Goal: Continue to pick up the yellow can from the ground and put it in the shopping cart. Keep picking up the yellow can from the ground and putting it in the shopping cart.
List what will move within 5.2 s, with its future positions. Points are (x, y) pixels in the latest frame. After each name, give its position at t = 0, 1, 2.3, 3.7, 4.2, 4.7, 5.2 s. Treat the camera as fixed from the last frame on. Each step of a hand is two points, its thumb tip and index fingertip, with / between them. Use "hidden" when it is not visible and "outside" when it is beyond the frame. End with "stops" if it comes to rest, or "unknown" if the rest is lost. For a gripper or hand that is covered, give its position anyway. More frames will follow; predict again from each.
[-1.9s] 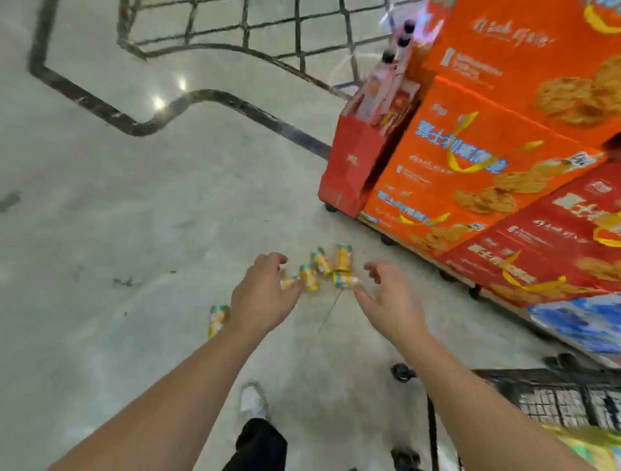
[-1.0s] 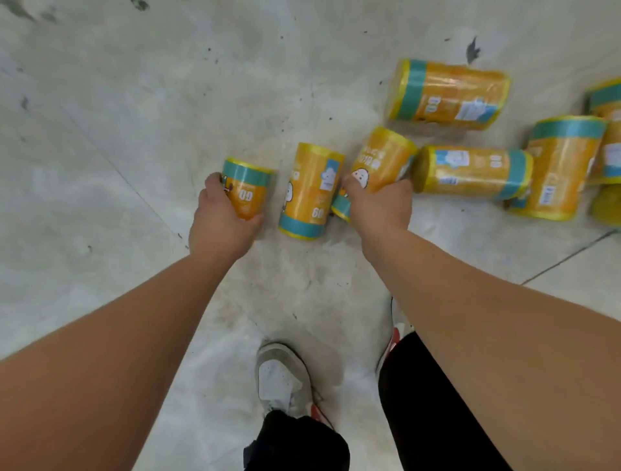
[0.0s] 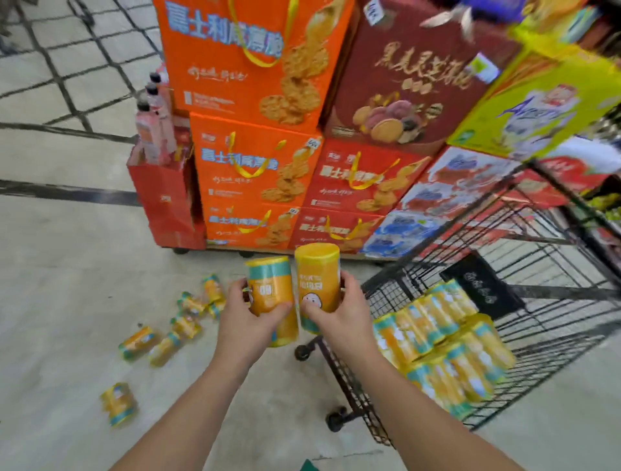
yellow can with teal band: (272, 299) (478, 393) hidden hidden hidden hidden hidden
yellow can with teal band: (318, 284) (460, 376) hidden hidden hidden hidden hidden
yellow can with teal band: (118, 403) (118, 403) (118, 403) (97, 359) (32, 224) (147, 245) (369, 322)
yellow can with teal band: (165, 350) (165, 350) (165, 350) (102, 314) (22, 143) (148, 233) outside
left hand: (292, 303)/(255, 278) (486, 387)/(454, 382) (87, 361)/(55, 371) (87, 336)/(52, 334) (13, 183)/outside (130, 242)/(68, 193) (501, 392)/(455, 334)
right hand: (300, 303)/(324, 275) (487, 376)/(489, 356) (138, 333)/(145, 314) (100, 326)/(106, 300) (24, 163)/(56, 136) (156, 224)/(197, 188) (536, 381)/(563, 349)

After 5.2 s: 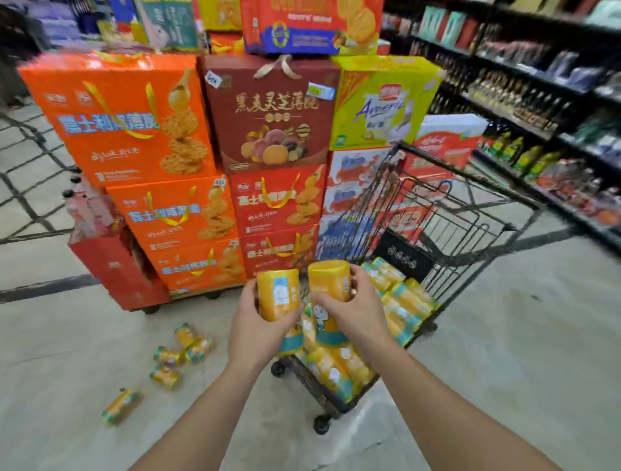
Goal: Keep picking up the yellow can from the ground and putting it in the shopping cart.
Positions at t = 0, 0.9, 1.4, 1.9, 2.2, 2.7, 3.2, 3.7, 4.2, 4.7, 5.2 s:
yellow can with teal band: (279, 309) (415, 276) (412, 300) (407, 302) stops
yellow can with teal band: (330, 299) (456, 242) (432, 276) (459, 262) hidden hidden hidden hidden hidden hidden hidden
yellow can with teal band: (119, 406) (119, 406) (119, 406) (119, 406) (119, 406) (119, 406) (119, 406) (129, 397) (115, 392) (51, 294) (199, 321)
yellow can with teal band: (165, 376) (165, 376) (165, 376) (165, 376) (165, 376) (165, 376) (165, 376) (167, 373) (158, 377) (105, 271) (245, 308)
left hand: (304, 308)/(268, 279) (423, 272)/(387, 265) (417, 295)/(379, 292) (387, 278)/(360, 279) (297, 349)/(260, 360) outside (69, 380)/(69, 373) (127, 412)/(123, 392) (121, 387)/(108, 382) (59, 278)/(33, 279) (211, 311)/(193, 305)
right hand: (315, 291)/(338, 265) (433, 247)/(439, 236) (421, 284)/(424, 278) (369, 245)/(364, 240) (291, 305)/(285, 294) (157, 390)/(156, 372) (133, 353)/(139, 345) (163, 383)/(167, 362) (144, 380)/(159, 362) (83, 272)/(107, 248) (228, 310)/(249, 275)

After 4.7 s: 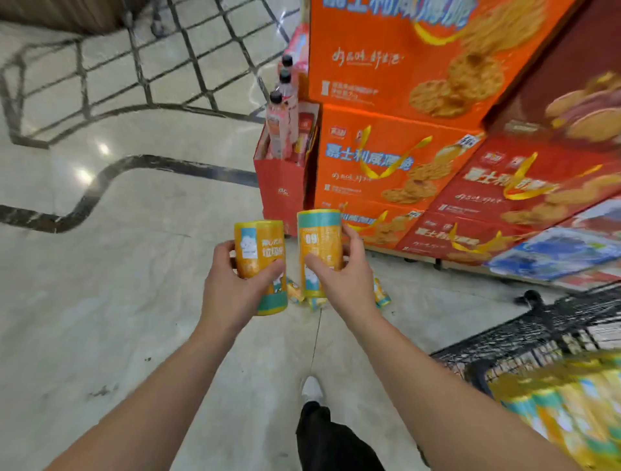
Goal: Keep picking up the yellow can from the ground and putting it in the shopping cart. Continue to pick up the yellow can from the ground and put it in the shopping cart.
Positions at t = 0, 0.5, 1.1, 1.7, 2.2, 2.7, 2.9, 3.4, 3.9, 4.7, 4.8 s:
yellow can with teal band: (261, 266) outside outside outside outside hidden hidden hidden hidden hidden hidden
yellow can with teal band: (320, 252) outside outside outside outside hidden hidden hidden hidden hidden hidden
left hand: (283, 261)/(249, 243) outside outside outside outside outside outside outside (343, 279)/(346, 268) (377, 298)/(362, 302) (377, 296)/(360, 301)
right hand: (307, 257)/(337, 224) outside outside outside outside outside outside outside (398, 294)/(404, 285) (374, 294)/(387, 283) (373, 296)/(384, 284)

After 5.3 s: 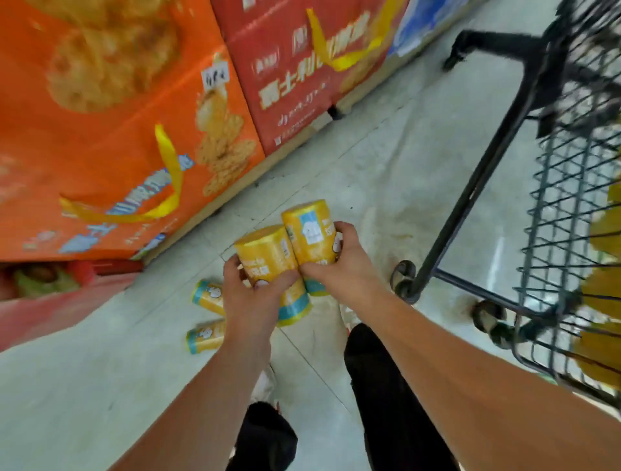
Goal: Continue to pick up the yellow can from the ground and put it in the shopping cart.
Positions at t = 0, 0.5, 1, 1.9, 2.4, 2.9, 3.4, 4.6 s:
yellow can with teal band: (312, 243) hidden hidden outside hidden hidden hidden hidden
yellow can with teal band: (206, 337) (206, 337) (206, 337) (206, 337) (206, 337) (206, 337) (206, 337) outside
yellow can with teal band: (251, 304) (251, 304) (251, 304) (251, 304) (251, 304) (251, 304) (251, 304) (141, 402)

